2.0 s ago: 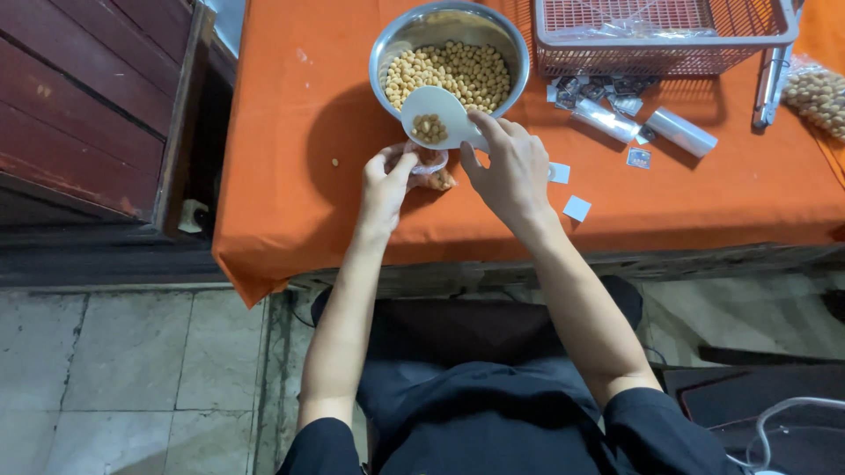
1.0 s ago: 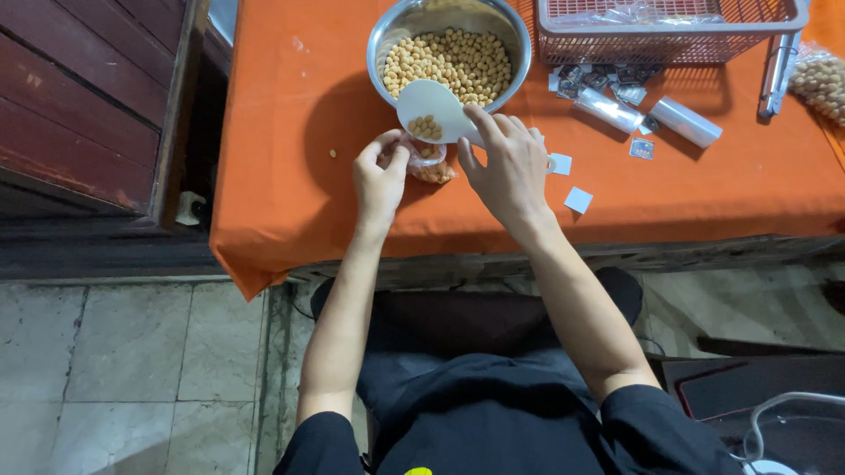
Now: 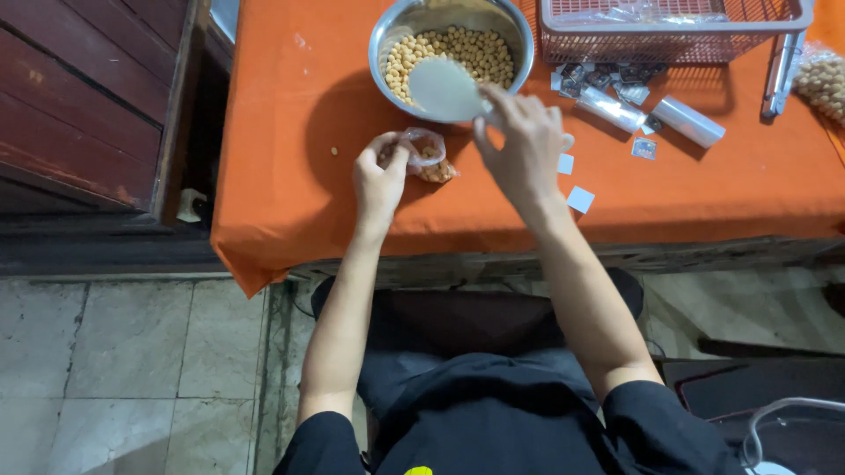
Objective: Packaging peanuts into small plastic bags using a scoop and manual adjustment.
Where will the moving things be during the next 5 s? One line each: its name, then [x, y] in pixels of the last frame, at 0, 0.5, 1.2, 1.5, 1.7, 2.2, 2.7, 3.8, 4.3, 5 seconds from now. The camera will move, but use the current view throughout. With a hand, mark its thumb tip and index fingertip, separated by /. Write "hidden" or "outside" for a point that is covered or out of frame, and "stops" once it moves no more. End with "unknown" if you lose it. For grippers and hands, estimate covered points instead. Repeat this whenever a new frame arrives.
white plastic scoop: [457, 95] [474, 66] [468, 66] [481, 63] [482, 73] [453, 109] [451, 109] [444, 115] [475, 35] [476, 51]
left hand: [404, 141]/[404, 135] [423, 133]/[429, 110] [415, 140]/[409, 135] [415, 140]/[412, 135] [417, 138]/[407, 133] [407, 141]/[402, 131] [405, 147]/[402, 135] [406, 143]/[403, 136] [397, 162]/[397, 150] [391, 146]/[404, 147]
right hand: [479, 120]/[479, 90] [496, 80]/[495, 55] [488, 75]/[483, 58] [504, 76]/[500, 56] [508, 88]/[503, 70] [482, 130]/[480, 100] [477, 131]/[475, 103] [474, 138]/[467, 109] [503, 47]/[486, 25] [497, 63]/[494, 38]

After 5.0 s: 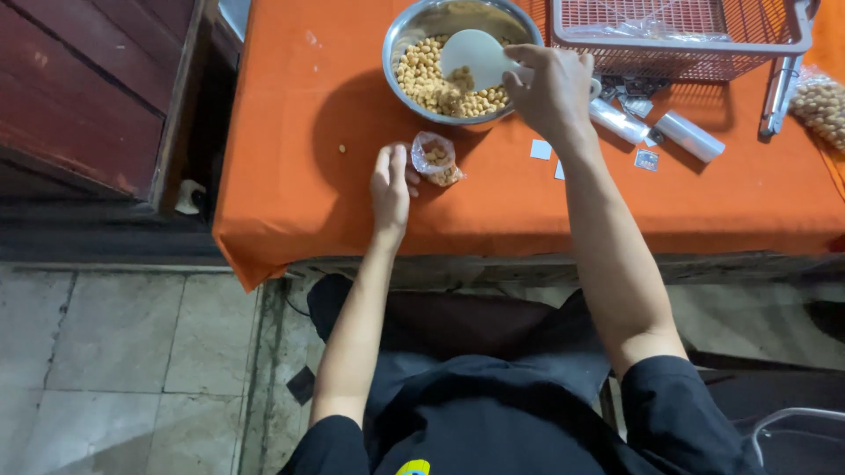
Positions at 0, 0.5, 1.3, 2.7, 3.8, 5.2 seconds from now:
white plastic scoop: [486, 62] [483, 100] [461, 122] [479, 85] [503, 78] [451, 131]
left hand: [399, 150]/[411, 152] [418, 152]/[414, 145] [411, 154]/[411, 144] [399, 160]/[406, 152] [426, 152]/[423, 146] [409, 149]/[412, 145]
right hand: [506, 75]/[504, 51] [507, 117]/[509, 94] [486, 143]/[485, 119] [503, 87]/[494, 74] [524, 95]/[525, 72] [476, 152]/[478, 129]

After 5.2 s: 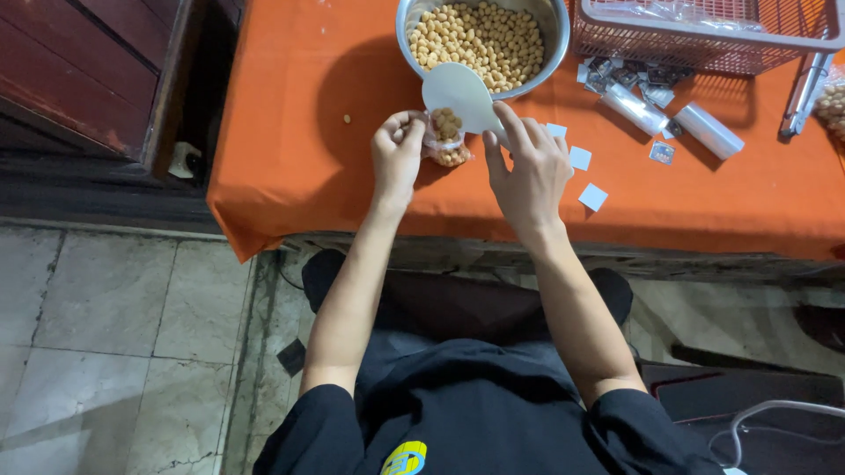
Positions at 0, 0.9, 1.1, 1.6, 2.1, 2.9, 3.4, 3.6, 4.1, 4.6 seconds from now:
white plastic scoop: [467, 104] [484, 69] [521, 28] [515, 44] [523, 51] [467, 104] [470, 109] [509, 47] [518, 58] [518, 58]
left hand: [419, 121]/[423, 117] [417, 119]/[420, 122] [407, 133]/[413, 128] [430, 137]/[428, 134] [429, 128]/[429, 131] [427, 118]/[428, 121] [424, 122]/[425, 122] [431, 128]/[426, 123] [459, 175]/[456, 138] [467, 163]/[455, 134]
right hand: [492, 129]/[497, 104] [510, 104]/[513, 74] [548, 46]/[540, 28] [535, 54]/[534, 35] [544, 67]/[547, 47] [494, 129]/[496, 103] [496, 126]/[498, 109] [527, 72]/[533, 55] [488, 167]/[488, 126] [468, 174]/[474, 145]

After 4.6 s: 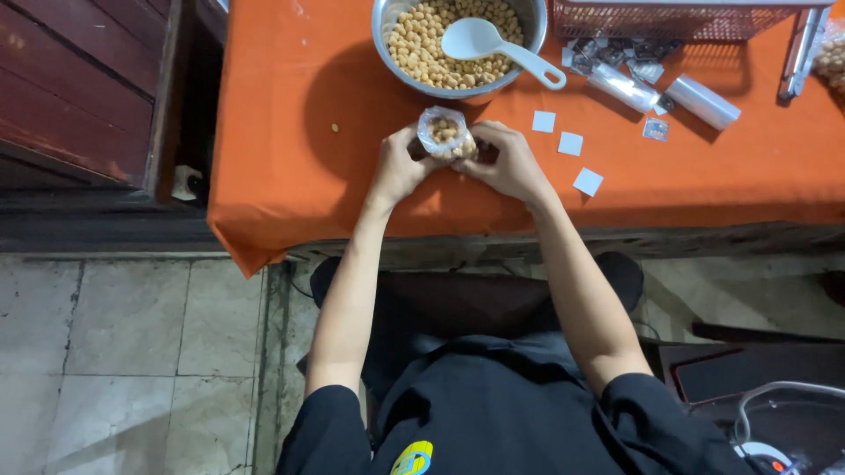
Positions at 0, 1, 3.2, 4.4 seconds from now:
left hand: [456, 155]/[441, 128] [448, 140]/[445, 122] [463, 151]/[450, 116] [470, 160]/[462, 119]

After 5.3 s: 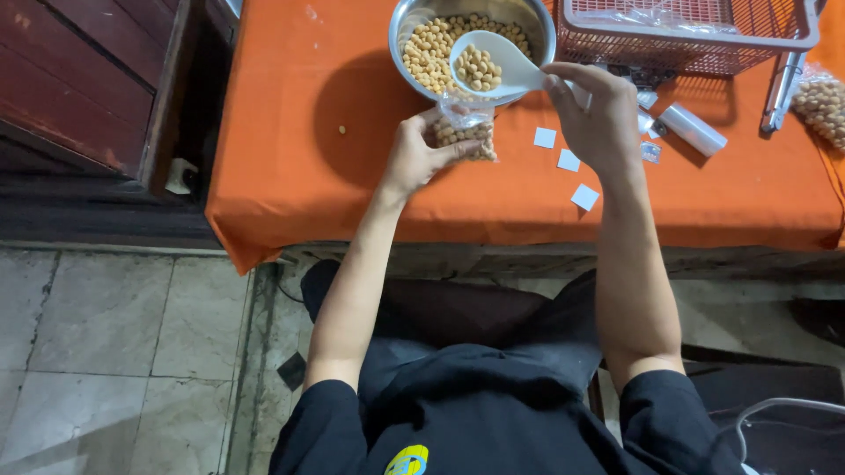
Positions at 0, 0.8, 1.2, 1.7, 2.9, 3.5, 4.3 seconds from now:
white plastic scoop: [508, 70] [503, 63] [500, 59] [493, 61] [493, 63] [487, 62] [479, 78]
left hand: [478, 144]/[470, 116] [483, 140]/[473, 103] [484, 142]/[472, 103] [480, 141]/[467, 103] [481, 142]/[469, 98] [480, 139]/[465, 91] [473, 142]/[460, 103]
right hand: [548, 80]/[542, 72] [541, 74]/[537, 67] [537, 76]/[531, 67] [533, 80]/[529, 68] [531, 83]/[529, 74] [524, 86]/[523, 82] [515, 97]/[515, 94]

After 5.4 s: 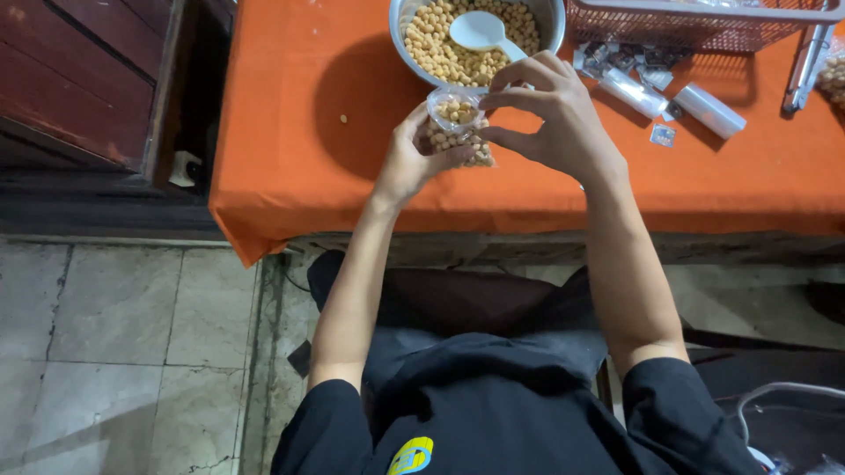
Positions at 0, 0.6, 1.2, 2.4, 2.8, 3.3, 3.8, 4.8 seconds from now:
white plastic scoop: [496, 40] [496, 40] [492, 32] [510, 52] [510, 53] [516, 59] [507, 78] [495, 84]
right hand: [479, 127]/[482, 110] [482, 121]/[483, 113] [509, 47]/[529, 50] [537, 59]/[546, 59] [548, 64]/[550, 73] [557, 72]/[556, 84] [552, 89]/[552, 92] [537, 104]/[544, 103]

